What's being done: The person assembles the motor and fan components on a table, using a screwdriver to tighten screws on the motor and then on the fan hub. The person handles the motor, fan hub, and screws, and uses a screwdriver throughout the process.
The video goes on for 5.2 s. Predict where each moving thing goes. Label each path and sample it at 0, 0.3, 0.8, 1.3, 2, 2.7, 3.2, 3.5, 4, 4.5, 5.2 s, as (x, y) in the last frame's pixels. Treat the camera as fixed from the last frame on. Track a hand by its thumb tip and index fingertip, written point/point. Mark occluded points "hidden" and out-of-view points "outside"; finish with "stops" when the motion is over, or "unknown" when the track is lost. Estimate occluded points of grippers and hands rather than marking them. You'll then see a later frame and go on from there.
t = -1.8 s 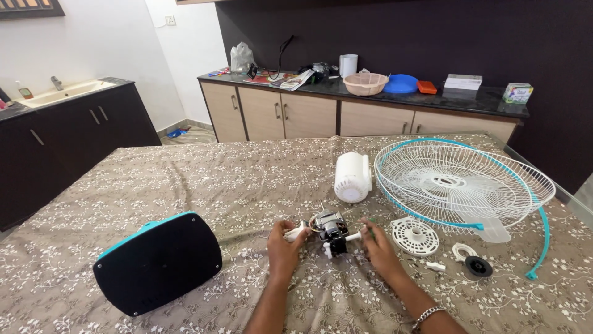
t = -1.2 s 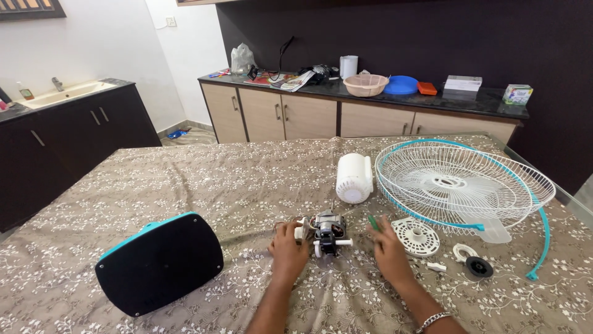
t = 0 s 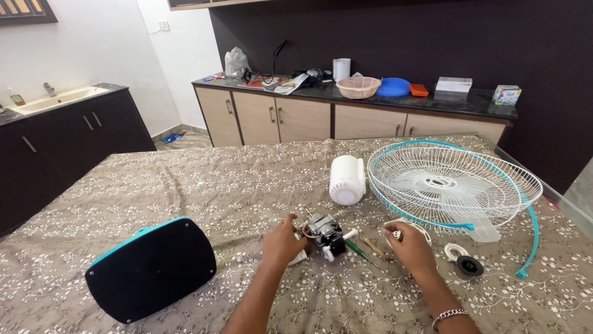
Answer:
fan motor with white pivot bracket: (326, 234) (329, 230) (331, 234) (334, 234) (324, 226) stops
round white perforated motor cover: (409, 233) (409, 233) (409, 233) (409, 233) (409, 233) (409, 233) (404, 235) (386, 223) (356, 238) stops
flat metal link arm: (373, 247) (368, 242) (370, 241) (374, 232) (367, 232) hidden hidden hidden hidden (442, 251) (417, 260)
left hand: (304, 242)/(294, 218) (315, 244)/(297, 220) (321, 257)/(319, 213) (334, 254)/(333, 220) (329, 242)/(320, 215) (330, 232)/(322, 207) (330, 234)/(321, 208) (331, 236)/(320, 209) stops
right hand: (383, 233)/(384, 228) (373, 248)/(375, 241) (368, 250)/(369, 241) (372, 237)/(373, 230) (363, 239)/(360, 229) (404, 214)/(406, 226) (400, 238)/(414, 235) (397, 226)/(404, 229) (422, 217)/(424, 230) (425, 270)/(434, 265) (404, 269)/(412, 267)

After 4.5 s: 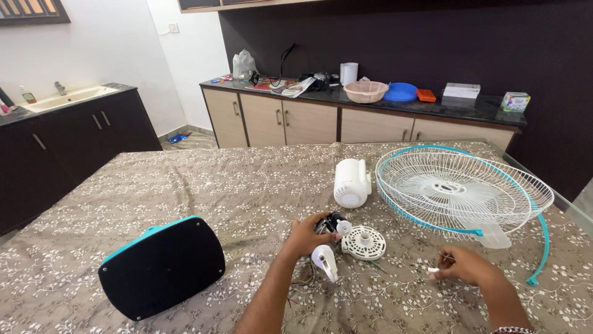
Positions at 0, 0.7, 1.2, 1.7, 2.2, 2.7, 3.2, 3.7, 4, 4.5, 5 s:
fan motor with white pivot bracket: (329, 228) (329, 227) (328, 227) (328, 228) (328, 227) (328, 228) (333, 232) (335, 237) (337, 238) (335, 237) (325, 237)
round white perforated motor cover: (363, 243) (363, 243) (363, 243) (363, 243) (363, 243) (363, 243) (363, 243) (363, 243) (363, 243) (363, 243) (377, 234)
small white plastic knob: (435, 271) (431, 262) (428, 254) stops
flat metal link arm: (448, 257) (422, 265) (443, 269) (439, 265) (435, 261) (431, 258) (419, 255) (405, 251) (376, 244) (360, 248) (356, 247)
left hand: (340, 241)/(328, 213) (340, 240)/(328, 212) (340, 240)/(328, 212) (339, 241)/(328, 211) (339, 240)/(328, 211) (339, 242)/(328, 212) (338, 250)/(332, 217) (336, 257)/(342, 226) (341, 251)/(353, 227) (337, 257)/(339, 229) (325, 252)/(329, 229)
right hand: (431, 275)/(439, 270) (409, 274)/(417, 272) (431, 283)/(431, 278) (416, 297)/(417, 314) (418, 247)/(408, 256) (419, 264)/(424, 263) (419, 267)/(427, 268) (391, 255)/(394, 258) (369, 242)/(366, 253) (358, 259)/(361, 243) (371, 243)/(378, 236)

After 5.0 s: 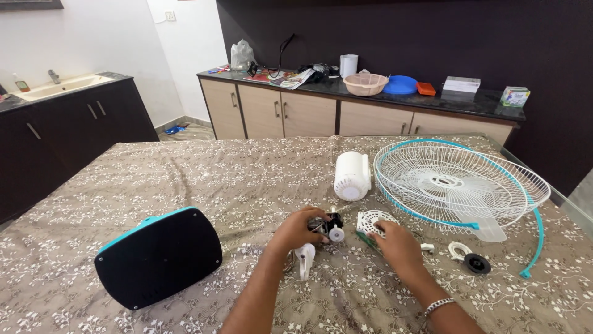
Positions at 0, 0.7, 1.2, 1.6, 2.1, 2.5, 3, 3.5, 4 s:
flat metal link arm: (354, 237) (348, 235) (337, 238) (333, 238) (332, 241) (333, 241) (341, 243) (351, 254) (363, 256)
left hand: (324, 242)/(329, 219) (327, 238)/(337, 223) (339, 242)/(340, 233) (336, 237)/(338, 229) (335, 239)/(330, 233) (335, 239)/(329, 230) (338, 238)/(329, 228) (353, 234)/(350, 217) (354, 258)/(359, 251)
right hand: (369, 233)/(376, 227) (350, 236)/(343, 236) (348, 239)/(340, 236) (342, 244)/(340, 232) (339, 247)/(337, 231) (337, 250)/(338, 234) (350, 242)/(346, 239) (357, 233)/(351, 230) (386, 221)/(377, 223)

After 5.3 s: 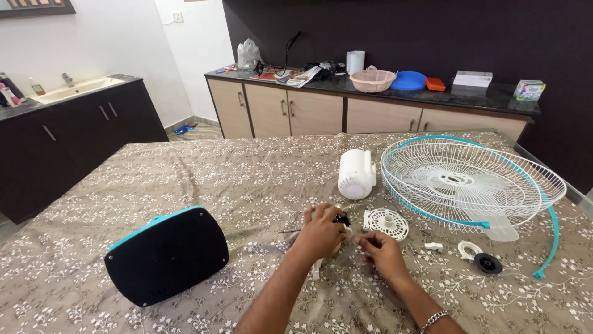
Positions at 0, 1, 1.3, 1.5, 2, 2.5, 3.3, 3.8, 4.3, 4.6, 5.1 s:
left hand: (345, 238)/(340, 232) (334, 238)/(341, 225) (333, 235)/(339, 222) (336, 236)/(336, 217) (345, 236)/(343, 219) (346, 236)/(342, 216) (348, 239)/(341, 219) (344, 246)/(345, 227) (335, 240)/(343, 220) (339, 232)/(345, 217) (343, 249)/(345, 216)

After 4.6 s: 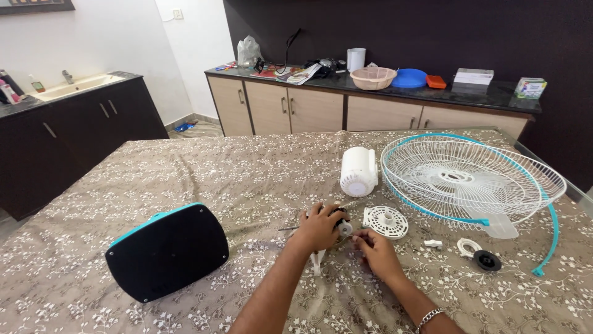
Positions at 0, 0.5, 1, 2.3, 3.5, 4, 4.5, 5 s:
green-handled screwdriver: hidden hidden hidden hidden (369, 236) (367, 235) (360, 249) (358, 249)
left hand: (340, 231)/(347, 216) (344, 248)/(347, 214) (340, 245)/(347, 217) (347, 247)/(355, 226) (348, 246)/(353, 238) (344, 241)/(348, 233) (344, 238)/(346, 229) (340, 232)/(343, 221)
right hand: (355, 238)/(352, 238) (351, 239)/(348, 238) (351, 241)/(348, 237) (355, 239)/(356, 236) (371, 247)/(379, 244) (360, 238)/(365, 234) (355, 254)/(355, 245) (356, 252)/(355, 242)

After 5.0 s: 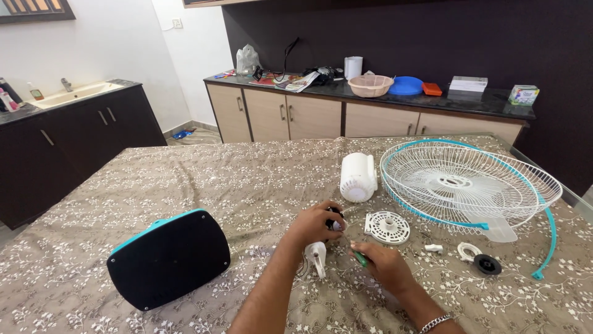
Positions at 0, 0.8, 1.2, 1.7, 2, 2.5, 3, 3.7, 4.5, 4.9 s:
green-handled screwdriver: (358, 254) (358, 254) (351, 241) stops
right hand: (356, 258)/(355, 247) (355, 255)/(355, 246) (353, 254)/(351, 244) (348, 256)/(339, 249) (345, 266)/(337, 258) (350, 263)/(340, 255) (351, 262)/(341, 254) (348, 266)/(340, 257) (350, 261)/(343, 255) (353, 262)/(350, 257)

